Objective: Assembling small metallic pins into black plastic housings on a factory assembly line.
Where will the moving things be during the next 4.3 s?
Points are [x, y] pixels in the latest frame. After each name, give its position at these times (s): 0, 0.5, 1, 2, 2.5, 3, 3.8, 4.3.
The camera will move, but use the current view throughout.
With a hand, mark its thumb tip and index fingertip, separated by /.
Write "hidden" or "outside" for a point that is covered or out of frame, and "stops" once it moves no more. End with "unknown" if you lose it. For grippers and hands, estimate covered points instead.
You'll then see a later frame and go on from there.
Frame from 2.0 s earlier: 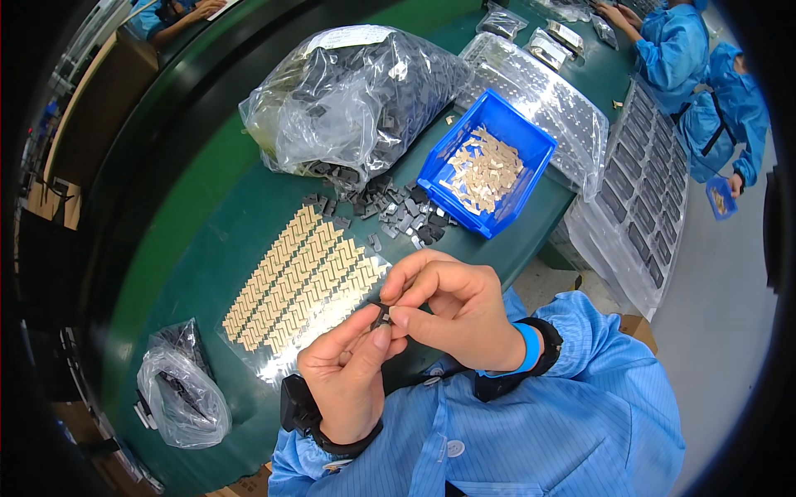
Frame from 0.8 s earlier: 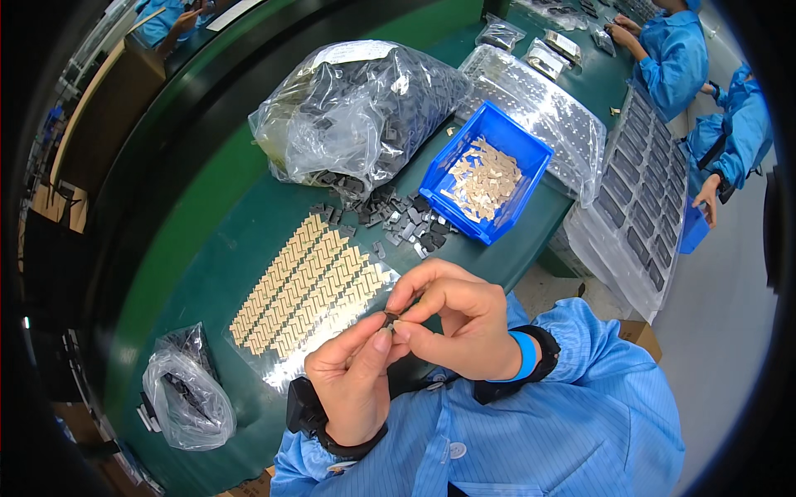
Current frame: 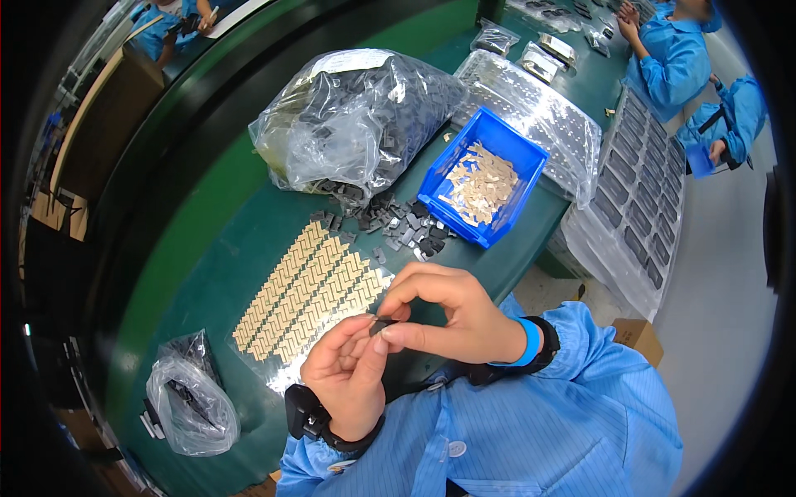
black plastic housing: [379, 327] [387, 331] hidden hidden [184, 451] hidden hidden hidden
left hand: [378, 340]/[360, 313] [387, 344]/[372, 309] [371, 353]/[360, 323] [298, 364]/[315, 337] [192, 453]/[178, 447] [217, 403]/[201, 397] [330, 383]/[293, 340] [335, 377]/[302, 342]
right hand: [393, 340]/[391, 312] [404, 325]/[403, 326] [374, 355]/[378, 348] [325, 373]/[332, 360] [394, 323]/[400, 315] [428, 287]/[418, 279] [351, 365]/[345, 356] [340, 363]/[328, 351]

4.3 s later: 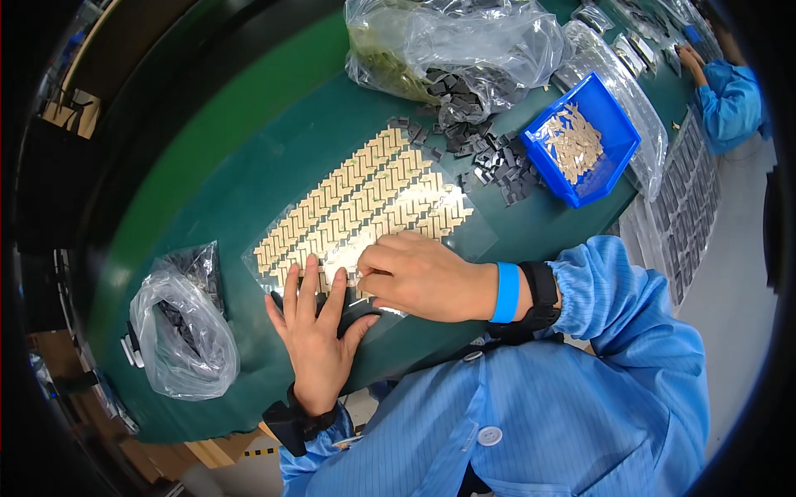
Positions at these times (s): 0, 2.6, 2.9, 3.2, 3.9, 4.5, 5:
small adhesive strip with tan backing: [363, 293] [453, 359] [469, 338] [467, 327] [452, 302] [452, 301] [455, 292]
left hand: [369, 320]/[339, 273] [437, 373]/[456, 346] [455, 355]/[470, 346] [460, 334]/[472, 321] [443, 312]/[453, 308] [447, 311]/[448, 294] [446, 303]/[448, 287]
right hand: [382, 305]/[372, 288] [490, 354]/[482, 344] [497, 349]/[495, 337] [489, 331]/[492, 315] [490, 306]/[479, 297] [482, 307]/[474, 300] [475, 302]/[457, 299]

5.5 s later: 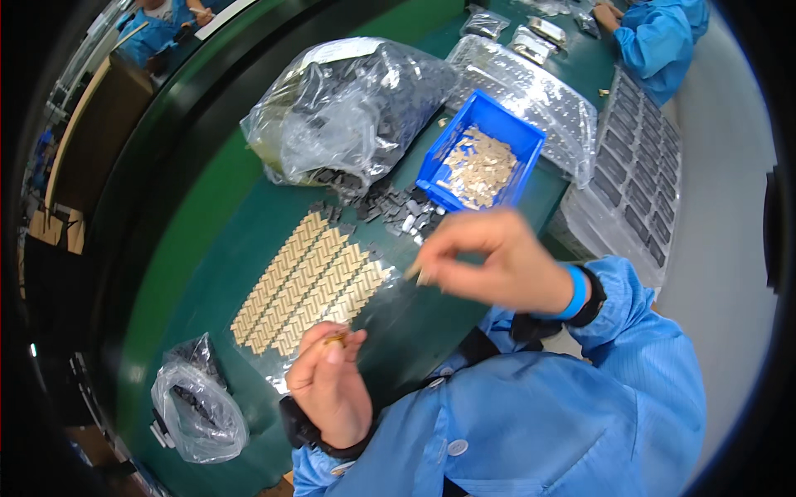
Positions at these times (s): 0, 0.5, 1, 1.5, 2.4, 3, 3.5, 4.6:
black plastic housing: [376, 255] [376, 255] [376, 255] [379, 259] [387, 267] [398, 349] hidden [394, 286]
small adhesive strip with tan backing: [335, 339] [377, 336] [420, 331] hidden hidden hidden hidden [391, 268]
left hand: [333, 349]/[346, 338] [379, 337]/[381, 327] [400, 346]/[421, 339] [382, 269]/[365, 244] [372, 280]/[360, 249] [375, 355]/[384, 309] [374, 333]/[366, 304] [385, 314]/[384, 288]
right hand: [435, 268]/[430, 264] [507, 135]/[509, 134] [432, 326]/[434, 322] [448, 256]/[449, 254] [455, 278]/[451, 256] [433, 372]/[404, 345] [425, 342]/[414, 319] [406, 277]/[401, 264]

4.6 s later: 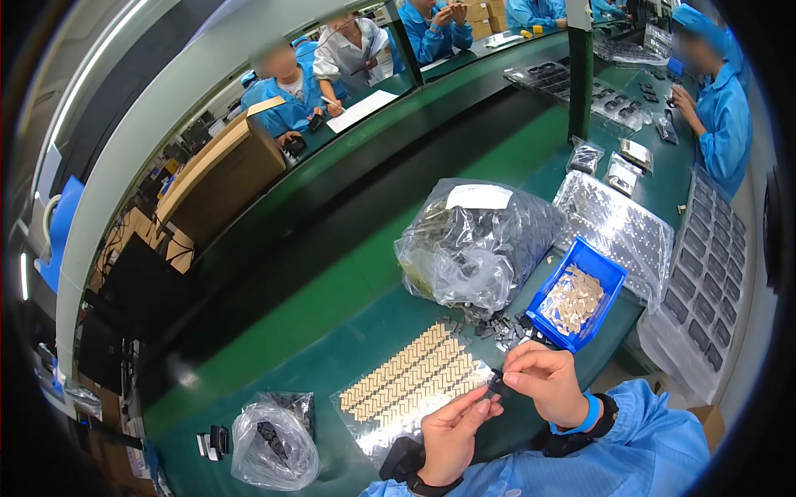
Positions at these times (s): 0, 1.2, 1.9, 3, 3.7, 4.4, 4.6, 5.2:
black plastic housing: [494, 388] [476, 404] [474, 398] [459, 394] [467, 405] stops
small adhesive strip with tan backing: [498, 374] [476, 369] [472, 363] [460, 387] [467, 397] [464, 396] stops
left hand: [483, 407]/[485, 388] [472, 418]/[473, 399] [468, 409]/[468, 393] [455, 412]/[452, 392] [461, 421]/[460, 400] [459, 420]/[457, 398] [458, 420]/[456, 398] [453, 419]/[455, 404]
right hand: [507, 382]/[505, 372] [485, 374]/[484, 368] [478, 373]/[478, 367] [475, 395]/[468, 388] [480, 407]/[480, 403] [474, 404]/[479, 404] [475, 405]/[479, 404] [471, 410]/[476, 407]

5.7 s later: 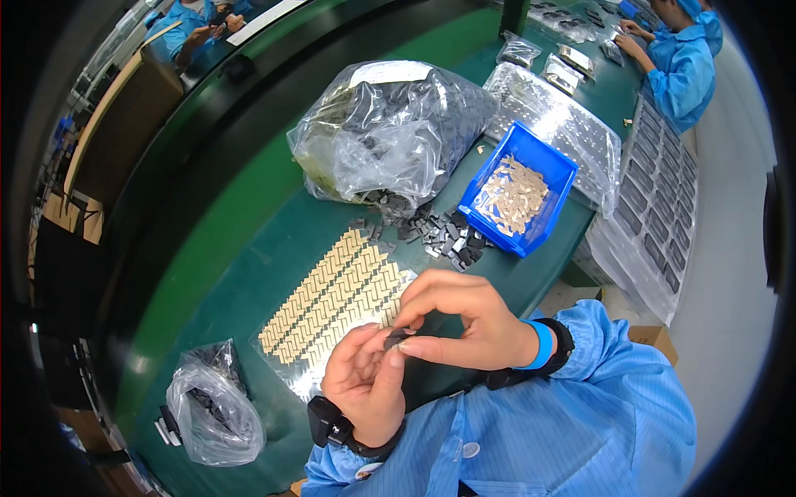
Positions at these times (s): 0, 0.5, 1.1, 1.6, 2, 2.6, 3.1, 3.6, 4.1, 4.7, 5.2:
black plastic housing: [396, 338] [408, 347] [409, 356] [398, 319] [397, 390] [200, 433] hidden hidden hidden hidden hidden
small adhesive strip with tan backing: [397, 334] [408, 346] [409, 355] [398, 319] [397, 390] hidden hidden hidden hidden hidden hidden
small adhesive strip with tan backing: hidden hidden hidden hidden hidden hidden hidden hidden [283, 348] [343, 409] [396, 381]
left hand: [393, 355]/[364, 324] [408, 358]/[383, 314] [409, 369]/[383, 319] [381, 338]/[388, 303] [371, 409]/[377, 387] [219, 444]/[202, 435] [302, 405]/[258, 382] [297, 372]/[294, 359] [296, 369]/[292, 355] [330, 419]/[349, 406] [398, 392]/[404, 378]
right hand: [411, 348]/[404, 320] [426, 345]/[425, 342] [408, 343]/[419, 354] [392, 315]/[410, 315] [408, 409]/[409, 369] [418, 367]/[429, 357] [313, 366]/[310, 360] [302, 365]/[295, 354] [295, 348]/[298, 347] [376, 402]/[357, 403] [416, 385]/[404, 372]

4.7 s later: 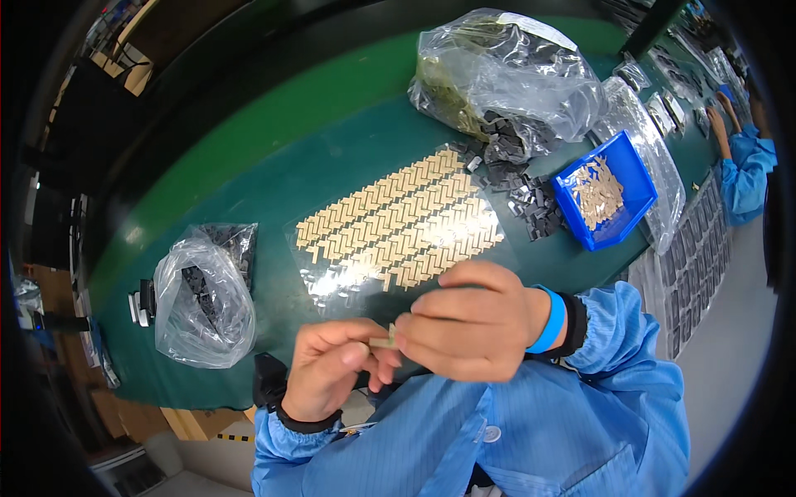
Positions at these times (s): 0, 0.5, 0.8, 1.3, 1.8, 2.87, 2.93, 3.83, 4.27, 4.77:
small adhesive strip with tan backing: [384, 340] [456, 325] [459, 323] [452, 305] [461, 311] hidden hidden [544, 290] [562, 263] [579, 235]
left hand: [362, 349]/[387, 339] [448, 338]/[459, 325] [450, 334]/[456, 322] [442, 315]/[451, 311] [449, 315]/[453, 299] [427, 283]/[434, 270] [421, 283]/[429, 272] [504, 308]/[539, 308] [507, 251]/[512, 221] [469, 192]/[465, 180]
right hand: [428, 342]/[411, 338] [477, 335]/[478, 316] [477, 330]/[476, 316] [481, 308]/[472, 302] [480, 313]/[471, 307] [470, 301]/[452, 294] [498, 286]/[489, 276] [564, 290]/[554, 288] [591, 238]/[588, 237] [591, 246]/[590, 245]

